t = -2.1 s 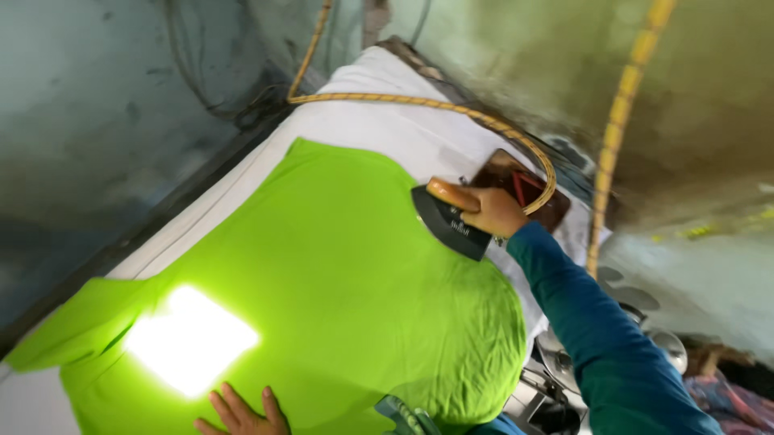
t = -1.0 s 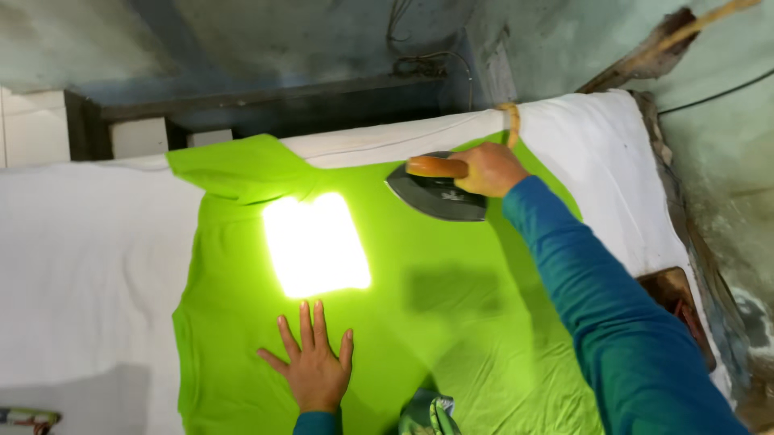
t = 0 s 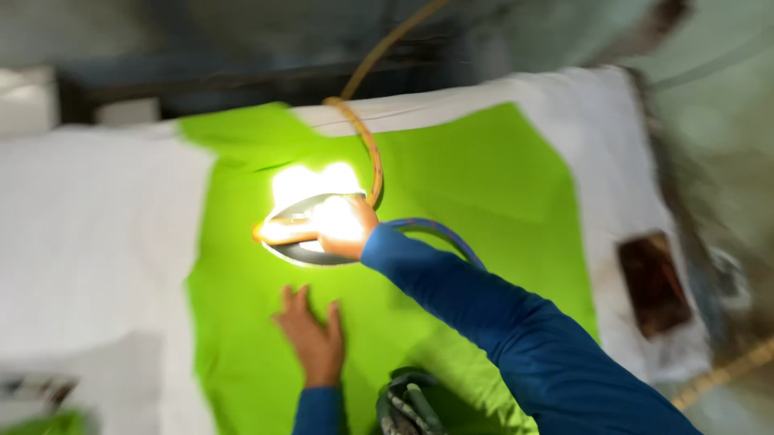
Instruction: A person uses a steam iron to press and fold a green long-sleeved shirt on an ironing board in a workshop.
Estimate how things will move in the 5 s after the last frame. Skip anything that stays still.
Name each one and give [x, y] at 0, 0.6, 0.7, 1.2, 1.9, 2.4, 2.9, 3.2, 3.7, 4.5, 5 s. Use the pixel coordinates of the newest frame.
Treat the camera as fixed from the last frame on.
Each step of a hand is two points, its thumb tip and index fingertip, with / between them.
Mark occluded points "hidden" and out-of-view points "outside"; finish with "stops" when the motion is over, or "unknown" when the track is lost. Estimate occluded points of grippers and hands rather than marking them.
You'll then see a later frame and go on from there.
steam iron with wooden handle: [305, 232] [579, 183] [577, 187] [509, 283] [245, 289] [218, 283] [414, 332] [317, 343] [232, 340] [220, 430] [331, 370]
green long-sleeved shirt: [393, 272] [393, 272] [393, 272] [393, 272] [390, 282] [375, 284] [371, 303] [364, 308] [358, 311] [365, 322] [366, 290]
left hand: [338, 313]/[309, 294] [340, 318]/[305, 298] [340, 319]/[305, 297] [336, 321]/[299, 297] [188, 275]/[183, 275] [213, 386]/[195, 390] [208, 382]/[198, 391] [199, 396]/[192, 393] [196, 419]/[197, 414] outside outside
right hand: [328, 238]/[326, 232] [592, 185]/[600, 188] [593, 190]/[599, 192] [535, 292]/[533, 281] [269, 285]/[282, 278] [238, 281]/[244, 271] [434, 349]/[437, 332] [340, 351]/[351, 337] [252, 343]/[258, 325] outside/[245, 434] [353, 395]/[346, 381]

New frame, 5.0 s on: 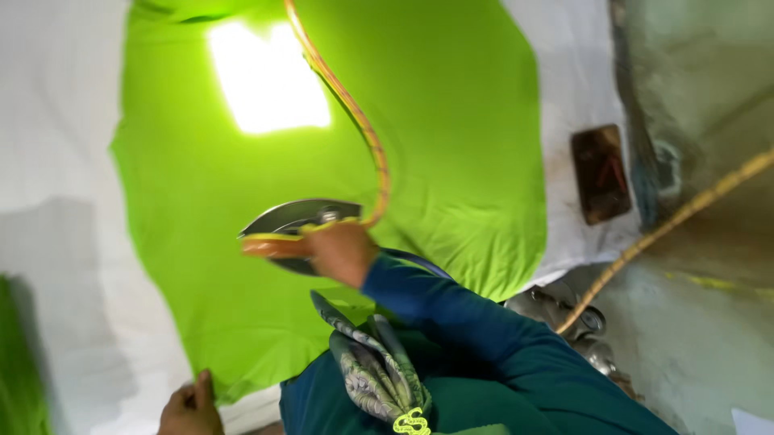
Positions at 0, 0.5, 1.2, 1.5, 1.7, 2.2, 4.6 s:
steam iron with wooden handle: [296, 237] [553, 213] [512, 156] [490, 218] [512, 251] [501, 285] [463, 205]
green long-sleeved shirt: [333, 169] [318, 168] [346, 177] [346, 177] [348, 180] [367, 189] [352, 180]
left hand: [207, 379]/[203, 396] [217, 332]/[212, 321] [459, 325]/[481, 317] [476, 323]/[495, 319] [484, 328]/[481, 325] [439, 343]/[452, 313] [192, 423]/[146, 426]
right hand: [319, 260]/[312, 248] [560, 223]/[574, 227] [519, 165]/[524, 156] [511, 242]/[505, 238] [534, 269]/[528, 267] [523, 308]/[521, 305] [485, 217]/[484, 202]

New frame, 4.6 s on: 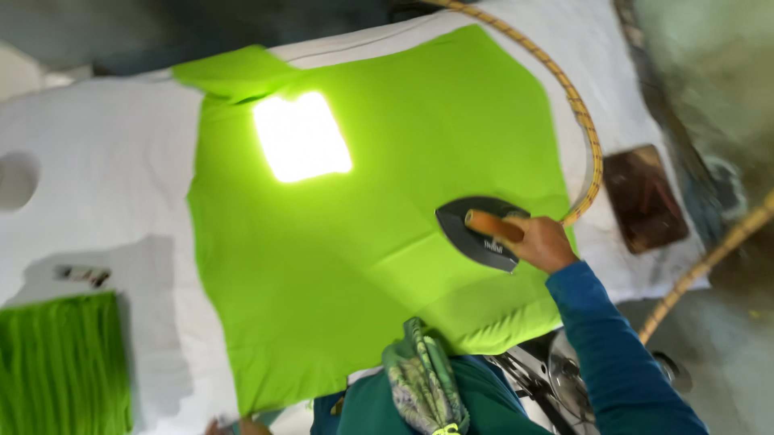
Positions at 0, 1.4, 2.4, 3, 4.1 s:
steam iron with wooden handle: [483, 231] [240, 112] [438, 226] [655, 186] [651, 192]
green long-sleeved shirt: [381, 211] [380, 182] stops
left hand: [237, 426]/[201, 422] [233, 197]/[213, 177] [319, 222]/[282, 201] [376, 279]/[352, 249] [384, 284]/[358, 250]
right hand: [504, 242]/[504, 228] [249, 108]/[253, 99] [451, 247]/[441, 220] [656, 188]/[666, 193] [600, 330]/[598, 337]

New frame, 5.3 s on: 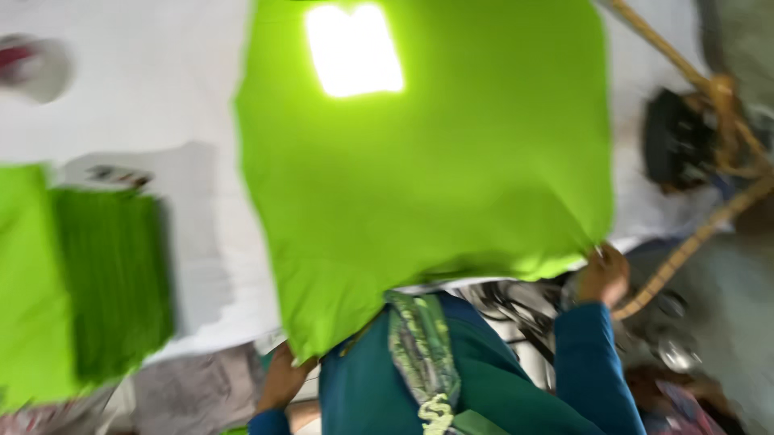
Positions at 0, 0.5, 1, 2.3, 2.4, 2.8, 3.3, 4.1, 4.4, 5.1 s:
green long-sleeved shirt: [423, 145] [398, 135] [432, 106] [417, 76] [417, 78] [411, 91] [397, 83] [408, 80] [421, 78] [403, 93]
right hand: [597, 259]/[604, 253] [576, 251]/[590, 268] [631, 191]/[629, 213] [421, 180]/[423, 128] [378, 194]/[373, 132] [350, 90]/[344, 76] [309, 13]/[311, 6] [327, 52]/[320, 43] [343, 79]/[347, 65] [539, 106]/[540, 98]

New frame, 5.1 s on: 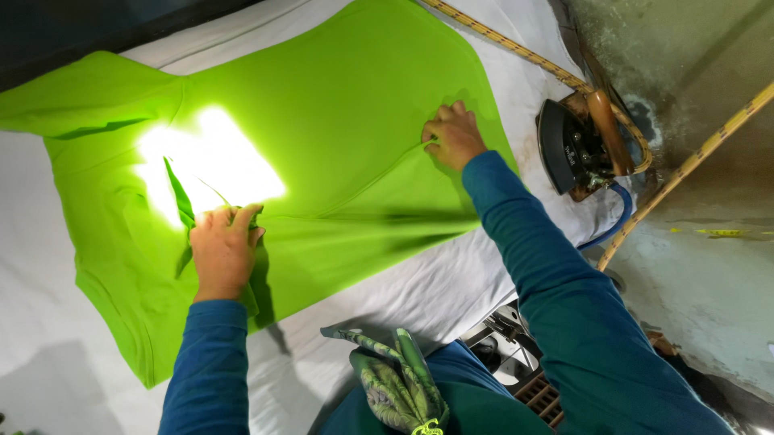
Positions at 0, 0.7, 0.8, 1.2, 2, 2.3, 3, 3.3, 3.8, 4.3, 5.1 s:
green long-sleeved shirt: [284, 181] [302, 173] [298, 175] [299, 178] [299, 178] [299, 178] [299, 178] [299, 178] [299, 178] [277, 185] [243, 223]
left hand: [262, 238]/[257, 215] [264, 227]/[267, 188] [271, 218]/[265, 198] [281, 222]/[263, 198] [383, 277]/[363, 230] [377, 282]/[369, 269] [387, 317]/[380, 275] [248, 348]/[187, 351] [167, 375]/[139, 371] [144, 342]/[114, 334] [170, 329]/[167, 303]
right hand: [431, 155]/[428, 147] [471, 124]/[461, 110] [445, 121]/[430, 93] [436, 130]/[433, 104] [427, 171]/[429, 165] [511, 217]/[511, 218] [472, 191]/[501, 160] [467, 199]/[488, 176] [296, 267]/[300, 261] [226, 210]/[230, 192] [169, 352]/[141, 341]

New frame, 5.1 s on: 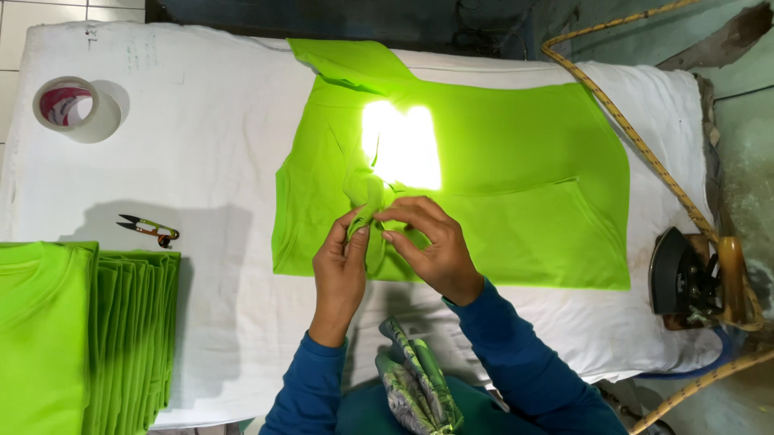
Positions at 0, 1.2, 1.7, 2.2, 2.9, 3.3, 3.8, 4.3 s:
left hand: [359, 234]/[363, 216] [381, 266]/[371, 256] [314, 246]/[289, 224] [301, 250]/[297, 241] [295, 265]/[299, 256] [410, 241]/[386, 205] [422, 253]/[401, 217] [431, 241]/[410, 209]
right hand: [385, 240]/[380, 222] [390, 278]/[385, 210] unknown

